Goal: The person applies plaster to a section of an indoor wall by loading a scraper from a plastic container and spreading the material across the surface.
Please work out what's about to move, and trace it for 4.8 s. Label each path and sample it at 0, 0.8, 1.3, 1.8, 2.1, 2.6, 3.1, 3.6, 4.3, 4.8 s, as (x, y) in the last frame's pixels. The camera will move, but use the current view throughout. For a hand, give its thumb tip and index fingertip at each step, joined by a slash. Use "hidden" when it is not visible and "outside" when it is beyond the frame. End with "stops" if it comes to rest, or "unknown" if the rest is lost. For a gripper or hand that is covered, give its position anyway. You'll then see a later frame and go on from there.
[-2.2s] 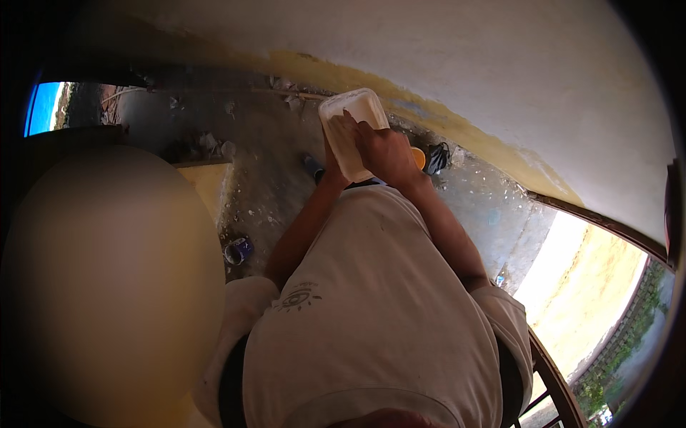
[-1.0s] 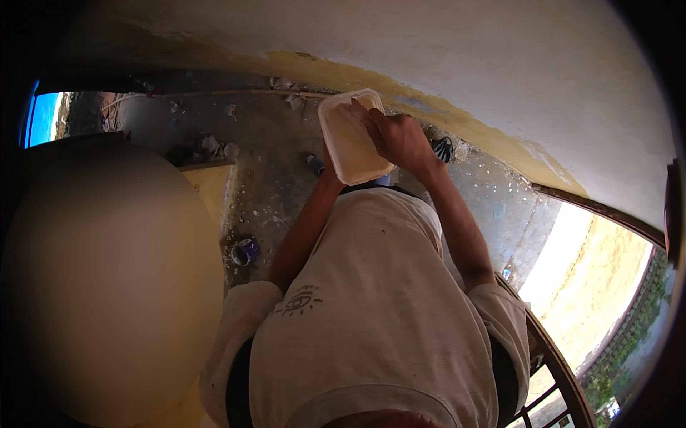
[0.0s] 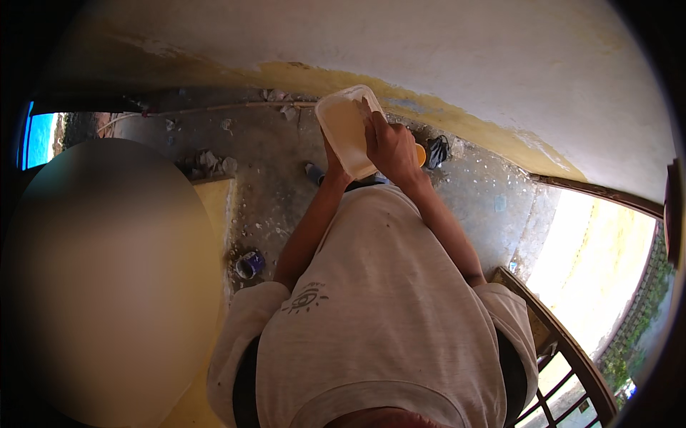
white rectangular plastic container: (350, 132) (347, 135) (348, 134) (336, 126) (313, 120) (290, 111) (272, 108) (249, 110) (232, 111) (230, 111)
flat red-stained plaster scraper: (364, 116) (357, 126) (365, 117) (327, 120) (317, 93) (264, 105) (242, 100) (232, 90) (216, 93) (203, 98)
left hand: (327, 123)/(351, 110) (320, 137)/(345, 118) (322, 127)/(347, 109) (301, 127)/(328, 107) (283, 115)/(310, 95) (261, 110)/(287, 95) (242, 100)/(272, 85) (227, 102)/(249, 88) (212, 106)/(233, 91) (211, 109)/(230, 94)
right hand: (370, 125)/(375, 125) (360, 140)/(367, 138) (371, 128)/(379, 126) (334, 135)/(337, 130) (327, 98)/(332, 98) (273, 115)/(272, 107) (249, 108)/(252, 107) (237, 99)/(237, 90) (221, 102)/(223, 94) (207, 107)/(210, 101)

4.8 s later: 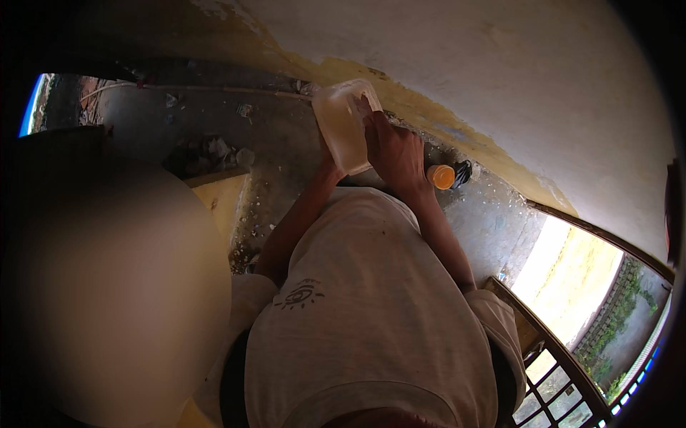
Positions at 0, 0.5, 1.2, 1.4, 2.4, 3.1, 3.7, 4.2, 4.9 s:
flat red-stained plaster scraper: (361, 111) (358, 113) (369, 114) (365, 113) (345, 117) (350, 117) (360, 116) (354, 111) (359, 108)
right hand: (369, 128)/(371, 120) (365, 131)/(370, 129) (380, 121)/(382, 107) (376, 125)/(379, 119) (362, 128)/(360, 113) (364, 127)/(362, 113) (364, 133)/(368, 129) (363, 126)/(369, 126) (368, 123)/(374, 122)

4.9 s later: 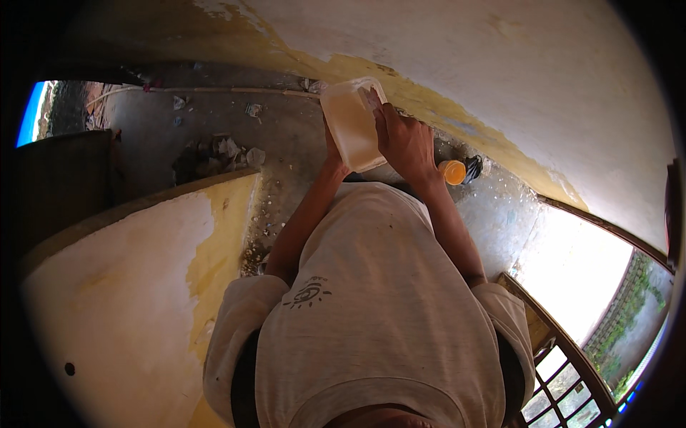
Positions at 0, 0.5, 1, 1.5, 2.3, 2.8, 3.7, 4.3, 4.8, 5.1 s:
white rectangular plastic container: (356, 124) (351, 122) (355, 124) (359, 124) (355, 126) (354, 127) (342, 125) (350, 102) (355, 94) (346, 83)
flat red-stained plaster scraper: (371, 104) (377, 110) (364, 115) (362, 115) (353, 116) (348, 120) (351, 116) (373, 82) (383, 68) (335, 79)
left hand: (328, 111)/(357, 100) (329, 112)/(354, 98) (329, 113)/(355, 98) (335, 111)/(357, 100) (325, 110)/(353, 98) (322, 112)/(351, 103) (315, 114)/(342, 102) (323, 90)/(350, 75) (326, 85)/(356, 72) (315, 85)/(342, 66)
right hand: (380, 119)/(386, 117) (381, 117)/(384, 113) (376, 120)/(380, 118) (371, 125)/(375, 124) (364, 122)/(369, 114) (362, 128)/(367, 123) (367, 117)/(369, 108) (383, 88)/(387, 89) (392, 75)/(395, 78) (346, 93)/(352, 93)

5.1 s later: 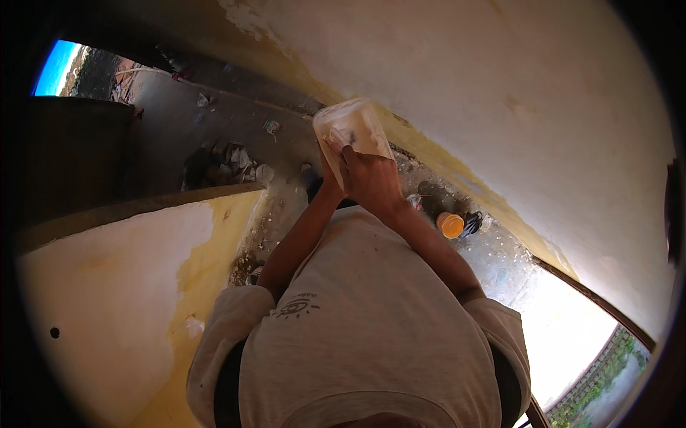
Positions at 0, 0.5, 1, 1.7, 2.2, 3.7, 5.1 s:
white rectangular plastic container: (352, 143) (314, 115) (278, 94) (250, 77) (231, 87) (216, 92) (231, 76)
flat red-stained plaster scraper: (338, 146) (292, 95) (253, 73) (252, 68) (264, 32) outside outside
left hand: (322, 140)/(350, 126) (284, 105)/(313, 95) (255, 84)/(282, 77) (237, 69)/(262, 60) (212, 88)/(230, 74) (200, 98)/(213, 80) (217, 72)/(234, 65)
right hand: (345, 163)/(351, 162) (299, 111)/(297, 98) (260, 78)/(263, 72) (263, 65)/(258, 75) (268, 29)/(263, 30) (284, 5)/outside outside

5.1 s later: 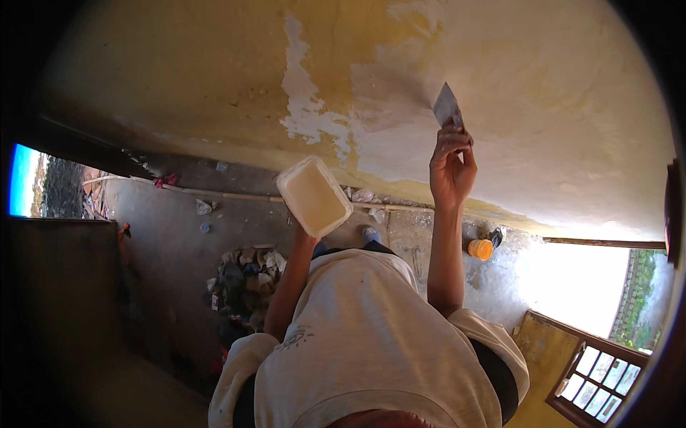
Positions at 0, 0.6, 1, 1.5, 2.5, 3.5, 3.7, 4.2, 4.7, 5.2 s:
white rectangular plastic container: (314, 197) (326, 188) (338, 192) (339, 183) (328, 181) (327, 183) (326, 186) (329, 184) (323, 185) (324, 188)
flat red-stained plaster scraper: (448, 110) (351, 171) (353, 175) (367, 176) (379, 129) (463, 77) (425, 144) (475, 88) (369, 92) (403, 146)
left hand: (294, 194)/(311, 182) (308, 177)/(328, 162) (310, 175)/(341, 164) (324, 171)/(349, 162) (312, 172)/(328, 159) (303, 179)/(322, 164) (303, 182)/(322, 168) (307, 180)/(326, 167) (302, 183)/(320, 170) (302, 186)/(319, 174)
right hand: (466, 140)/(460, 123) (366, 178)/(372, 185) (359, 175)/(364, 173) (386, 176)/(378, 173) (400, 136)/(383, 130) (492, 114)/(488, 97) (442, 146)/(425, 133) (507, 117)/(505, 105) (393, 100)/(381, 95) (417, 151)/(405, 145)

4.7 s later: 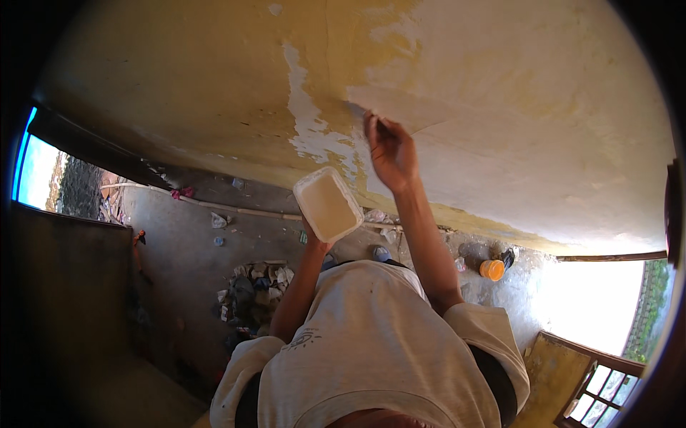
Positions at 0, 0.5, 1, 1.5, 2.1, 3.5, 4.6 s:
flat red-stained plaster scraper: (364, 114) (401, 167) (419, 90) (355, 151) (402, 171) (489, 84) (448, 157)
right hand: (387, 122)/(376, 117) (414, 171)/(403, 165) (458, 105)/(441, 96) (374, 148)/(361, 146) (414, 176)/(406, 174) (515, 124)/(504, 102) (457, 176)/(445, 166)

